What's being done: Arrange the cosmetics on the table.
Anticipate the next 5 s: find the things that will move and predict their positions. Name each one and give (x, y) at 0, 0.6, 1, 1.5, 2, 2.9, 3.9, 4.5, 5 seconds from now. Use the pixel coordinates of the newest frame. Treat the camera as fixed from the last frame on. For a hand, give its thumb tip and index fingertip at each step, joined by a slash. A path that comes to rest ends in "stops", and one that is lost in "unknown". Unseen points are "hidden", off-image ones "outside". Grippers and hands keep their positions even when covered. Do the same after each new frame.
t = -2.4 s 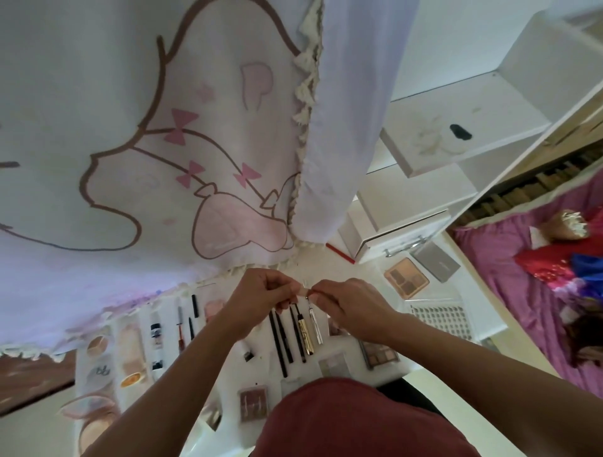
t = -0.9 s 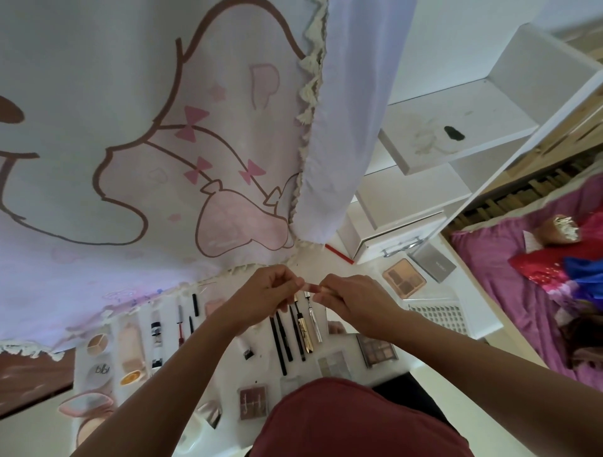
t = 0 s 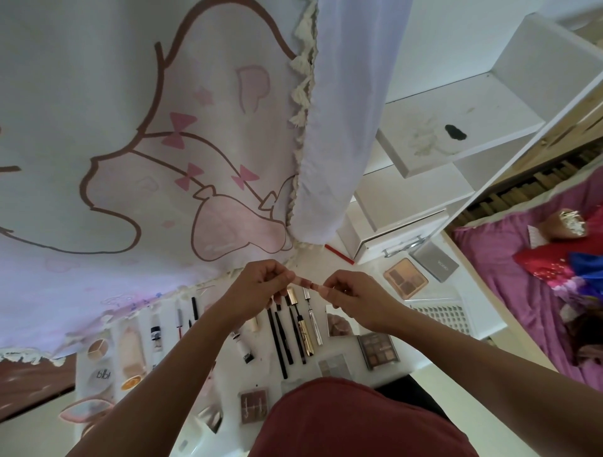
peach lip gloss tube: (320, 288) (335, 295) (331, 298) (319, 304) stops
pink lip gloss cap: (301, 281) (310, 277) (318, 273) (311, 275) stops
red eyeliner pen: (339, 253) (339, 253) (339, 253) (339, 253) (332, 247) (330, 293) (323, 275) (326, 267) (314, 272)
left hand: (290, 273)/(293, 282) (303, 270)/(305, 277) (314, 264)/(315, 264) (308, 266)/(308, 270) (303, 268)/(302, 265) (301, 289)/(302, 285) (296, 256)/(300, 278) (291, 254)/(292, 273) (296, 253)/(296, 274)
right hand: (319, 289)/(323, 296) (332, 299)/(340, 297) (326, 298)/(332, 301) (315, 299)/(323, 300) (337, 268)/(334, 251) (354, 298)/(348, 303) (346, 272)/(346, 301) (344, 275)/(346, 280) (334, 277)/(331, 293)

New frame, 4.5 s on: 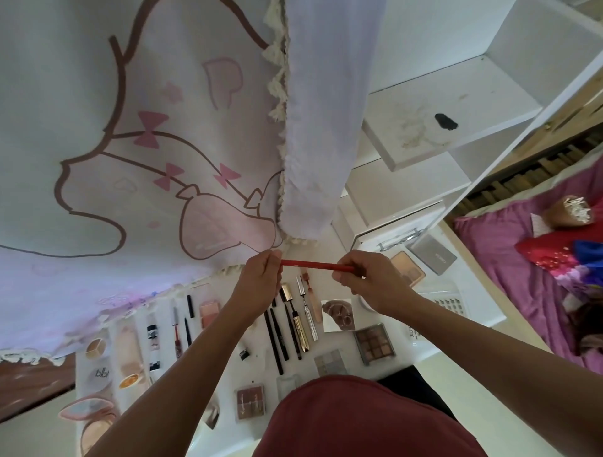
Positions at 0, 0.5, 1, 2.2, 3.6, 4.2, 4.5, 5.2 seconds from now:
red eyeliner pen: (316, 265) (302, 270) (297, 271) (296, 259) (314, 279) (312, 285) stops
small red eyeliner cap: hidden hidden hidden (338, 259) hidden hidden (326, 267) (328, 271)
left hand: (280, 251)/(281, 272) (284, 251)/(285, 272) (281, 254)/(279, 277) (271, 252)/(278, 271) (284, 332)/(288, 340) (288, 332)/(290, 339) (282, 338)/(285, 345) (291, 334)/(290, 337)
right hand: (334, 272)/(336, 277) (323, 275)/(320, 291) (318, 275)/(318, 278) (334, 267)/(337, 265) (314, 270)/(326, 272) (331, 266)/(331, 264) (328, 272)/(331, 267) (330, 337)/(340, 302)

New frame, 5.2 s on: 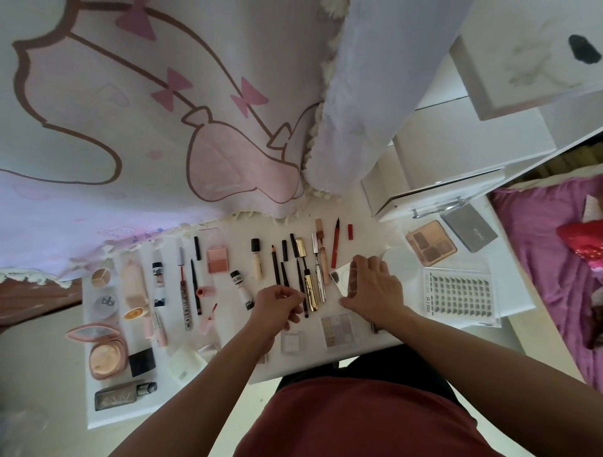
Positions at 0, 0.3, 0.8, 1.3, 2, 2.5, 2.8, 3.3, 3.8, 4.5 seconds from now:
square mirrored compact: (347, 279) (349, 270) (348, 231) (338, 221) (361, 216) (368, 216) (364, 211) (350, 215) (350, 220) (358, 214)
left hand: (302, 294)/(301, 297) (300, 283)/(299, 286) (328, 219)/(329, 222) (315, 219)/(319, 208) (324, 236)/(331, 206) (336, 226)/(341, 203) (355, 224)/(344, 192) (334, 216)/(330, 195) (326, 219)/(330, 196) (317, 212)/(328, 200)
right hand: (342, 302)/(357, 266) (346, 292)/(359, 255) (348, 264)/(353, 213) (358, 218)/(357, 224) (385, 215)/(386, 220) (389, 216)/(379, 227) (377, 214)/(376, 216) (358, 229)/(358, 209) (371, 223)/(361, 214) (377, 211)/(388, 207)

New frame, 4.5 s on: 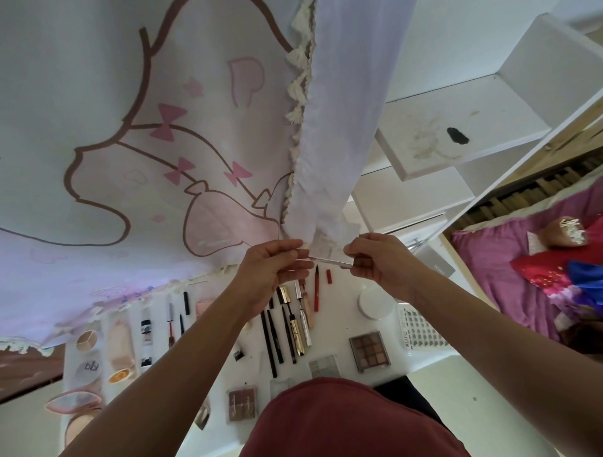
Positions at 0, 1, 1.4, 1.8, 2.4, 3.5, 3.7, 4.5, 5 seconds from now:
square mirrored compact: (328, 255) (320, 256) (321, 260) (334, 267) (326, 254) (324, 256) (322, 254) (321, 263) (322, 265)
left hand: (294, 256)/(303, 246) (309, 267)/(306, 245) (307, 272)/(307, 250) (315, 274)/(319, 254) (327, 273)/(310, 234) (315, 268)/(306, 245) (322, 271)/(306, 241) (311, 267)/(302, 250) (310, 265)/(304, 250)
right hand: (342, 252)/(351, 248) (335, 261)/(331, 251) (338, 265)/(334, 260) (339, 261)/(335, 265) (336, 252)/(337, 255) (338, 258)/(334, 247) (331, 255)/(328, 254) (327, 266)/(334, 270) (325, 269)/(341, 273)

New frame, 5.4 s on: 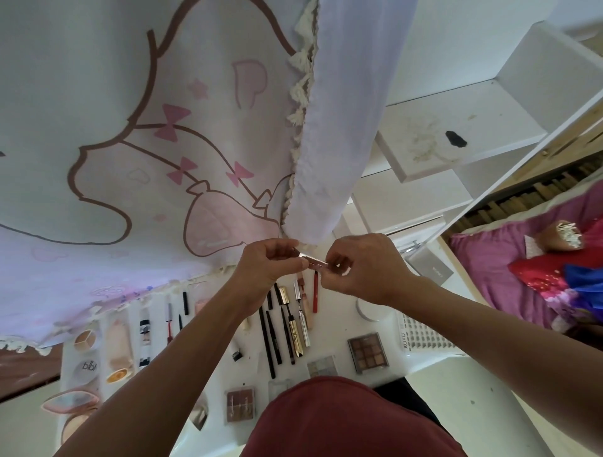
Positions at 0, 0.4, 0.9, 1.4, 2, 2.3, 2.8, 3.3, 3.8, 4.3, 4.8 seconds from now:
square mirrored compact: (316, 261) (314, 263) (319, 260) (314, 271) (315, 266) (312, 259) (328, 280) (339, 320) (336, 314) (336, 312) (334, 308)
left hand: (304, 264)/(302, 246) (300, 269)/(302, 249) (299, 259)/(301, 254) (305, 264)/(300, 263) (304, 262)/(300, 255) (298, 264)/(299, 248) (308, 299)/(312, 268) (329, 347)/(333, 333) (328, 337)/(327, 334) (325, 337)/(326, 336) (330, 332)/(322, 325)
right hand: (318, 269)/(331, 265) (327, 269)/(324, 263) (321, 267)/(322, 262) (321, 267)/(349, 277) (323, 264)/(349, 274) (325, 263)/(325, 253) (343, 269)/(340, 262) (339, 309)/(341, 304) (334, 298)/(336, 299) (335, 280)/(339, 284) (387, 322)/(361, 295)

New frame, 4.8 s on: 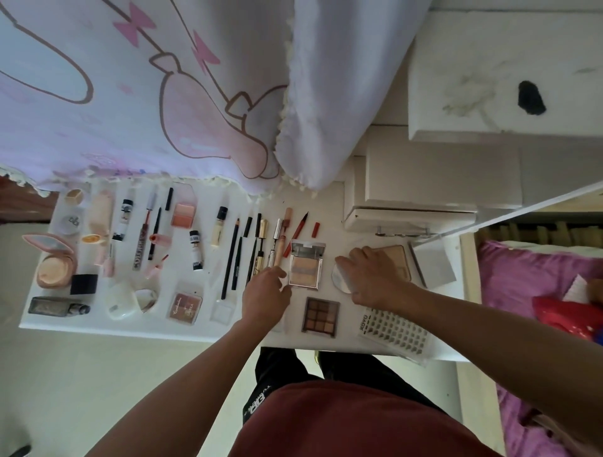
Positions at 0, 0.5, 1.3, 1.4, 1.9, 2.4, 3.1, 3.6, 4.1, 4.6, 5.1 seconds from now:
round clear powder jar: (347, 277) (334, 251) (336, 282) (335, 279) (337, 279) (310, 302) (229, 338) (236, 353) (268, 338) (305, 324) (336, 308)
round white powder jar lid: (348, 275) (347, 250) (345, 282) (344, 279) (345, 279) (317, 303) (234, 344) (240, 360) (275, 344) (314, 329) (347, 310)
left hand: (288, 283)/(285, 273) (297, 249)/(307, 261) (332, 267)/(332, 269) (330, 266)/(331, 266) (330, 267)/(333, 270) (306, 293)/(307, 292) (229, 326)/(242, 319) (238, 332)/(251, 330) (266, 319)/(277, 317) (302, 307)/(309, 305) (329, 293)/(334, 290)
right hand: (354, 298)/(342, 261) (336, 276)/(336, 231) (345, 308)/(335, 244) (342, 307)/(332, 241) (340, 301)/(334, 236) (318, 330)/(307, 260) (241, 363)/(247, 284) (234, 382)/(262, 299) (272, 369)/(284, 286) (304, 349)/(315, 274) (337, 335)/(340, 262)

